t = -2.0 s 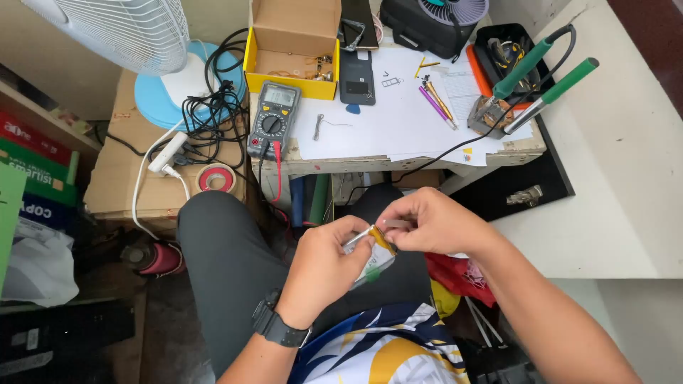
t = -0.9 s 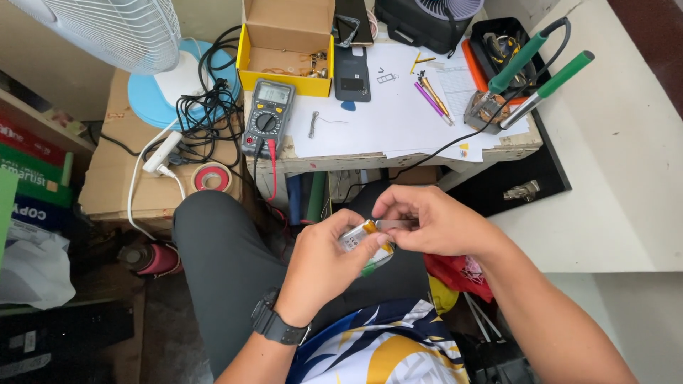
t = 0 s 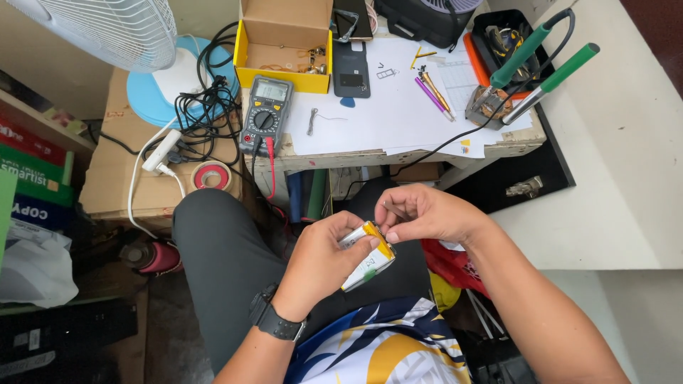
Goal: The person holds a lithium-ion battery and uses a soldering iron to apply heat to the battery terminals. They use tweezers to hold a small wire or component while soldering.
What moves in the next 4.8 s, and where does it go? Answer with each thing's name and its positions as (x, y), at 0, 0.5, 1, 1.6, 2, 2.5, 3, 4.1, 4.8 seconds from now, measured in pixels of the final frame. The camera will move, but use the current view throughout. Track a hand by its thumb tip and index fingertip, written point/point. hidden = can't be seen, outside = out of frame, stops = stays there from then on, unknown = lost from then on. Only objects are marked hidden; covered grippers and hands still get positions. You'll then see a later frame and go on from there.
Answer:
silver battery with yellow tape: (364, 254) (362, 250) (360, 250) (358, 241) (363, 168) (371, 97) (363, 101) (356, 96) (352, 87)
metal tweezers: (397, 218) (385, 214) (386, 215) (395, 222) (387, 173) (382, 133) (387, 138) (382, 154) (383, 153)
left hand: (373, 243)/(370, 233) (370, 239)/(365, 227) (369, 238)/(365, 225) (364, 231)/(359, 216) (364, 166)/(364, 155) (368, 116)/(368, 103) (359, 122)/(360, 105) (365, 128)/(364, 120) (365, 122)/(362, 117)
right hand: (385, 241)/(376, 225) (378, 224)/(376, 231) (376, 222)/(379, 235) (379, 234)/(379, 237) (372, 180)/(372, 173) (375, 139)/(375, 131) (384, 139)/(379, 130) (377, 157)/(370, 137) (383, 156)/(371, 131)

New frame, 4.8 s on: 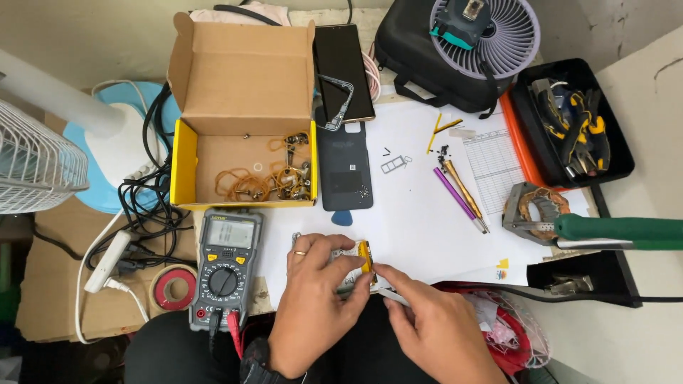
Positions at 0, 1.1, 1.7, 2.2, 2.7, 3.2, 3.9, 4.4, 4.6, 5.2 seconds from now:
silver battery with yellow tape: (348, 267) (361, 275) (371, 307) (362, 320) stops
metal tweezers: (393, 297) (441, 209) (441, 209) (441, 209) (441, 209) (443, 214) (471, 223) (466, 235) (465, 236) (455, 234)
green corded soldering iron: (574, 227) (574, 227) (597, 208) (601, 332) (565, 302) (574, 310) (559, 324) (542, 321) (551, 318) (538, 321)
left hand: (367, 274)/(364, 263) (358, 272)/(359, 254) (354, 286)/(357, 267) (270, 289)/(277, 266) (383, 226)/(414, 208) (419, 206)/(433, 202) (461, 220)/(456, 227) (449, 233)/(445, 239) (445, 235)/(446, 235) (438, 236)/(438, 232)
right hand: (393, 304)/(376, 264) (499, 288)/(546, 252) (588, 218)/(584, 205) (638, 366)/(652, 336) (593, 320)/(584, 307) (600, 335)/(599, 313) (561, 352)/(575, 341) (545, 346)/(558, 337) (572, 341)/(568, 325) (536, 350)/(549, 349)

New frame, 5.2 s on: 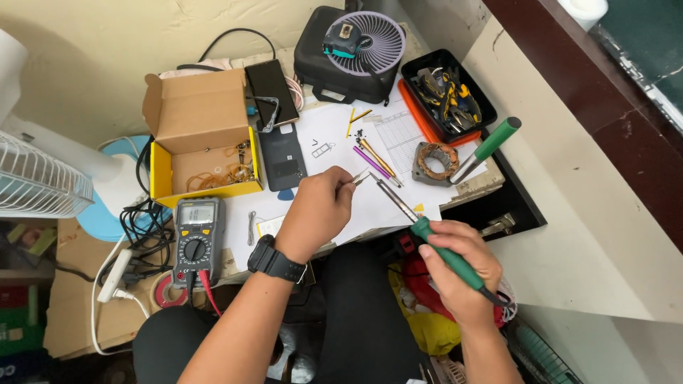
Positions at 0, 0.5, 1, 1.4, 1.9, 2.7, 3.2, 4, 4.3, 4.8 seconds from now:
metal tweezers: (355, 180) (351, 180) (362, 184) (356, 196) stops
green corded soldering iron: (425, 229) (422, 230) (449, 233) (432, 237) (400, 232) (405, 228) (400, 228) (391, 228) stops
small bundle of solder wire: (251, 228) (251, 228) (251, 228) (252, 221) (254, 214) (270, 221) (287, 227) (282, 235) stops
left hand: (347, 186)/(351, 187) (344, 185)/(349, 188) (356, 195)/(351, 192) (282, 220)/(285, 208) (242, 227)/(245, 220) (273, 224)/(276, 211) (291, 227)/(287, 227) (294, 235)/(287, 233) stops
right hand: (423, 247)/(427, 241) (418, 251)/(420, 246) (447, 248)/(455, 242) (454, 242)/(447, 232) (407, 240)/(412, 227) (415, 230)/(414, 222) (410, 225)/(410, 222) (400, 222)/(402, 222) (394, 214)/(399, 216) (402, 215)/(402, 219)

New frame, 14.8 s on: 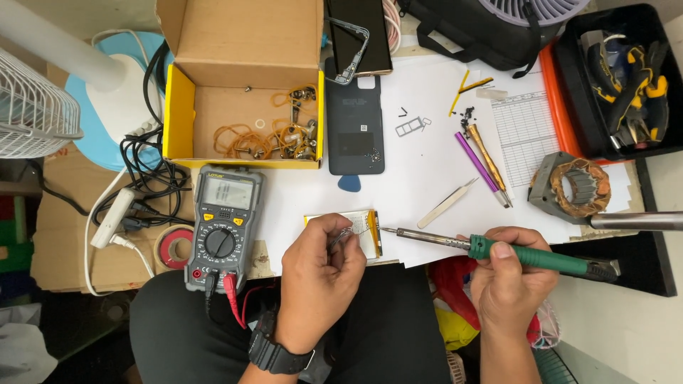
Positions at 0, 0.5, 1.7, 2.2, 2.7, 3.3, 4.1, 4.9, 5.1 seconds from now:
green corded soldering iron: (481, 247) (488, 247) (512, 255) (521, 251) (494, 242) (484, 232) (490, 247) (496, 258) (510, 261)
small bundle of solder wire: (344, 235) (338, 234) (326, 237) (328, 238) (326, 243) (323, 243) (361, 230) (327, 219) (343, 232)
left hand: (351, 241)/(346, 228) (351, 240)/(346, 228) (340, 235)/(340, 227) (341, 234)/(349, 229) (339, 238)/(341, 232) (334, 235)/(337, 232) (372, 230)/(370, 221) (323, 225)/(334, 206) (350, 239)/(364, 200)
right hand: (497, 245)/(497, 240) (506, 246)/(507, 240) (539, 261)/(538, 252) (545, 260)/(552, 245) (517, 238)/(529, 232) (508, 225)/(519, 222) (510, 241)/(529, 242) (518, 252)/(539, 253) (533, 257)/(553, 260)

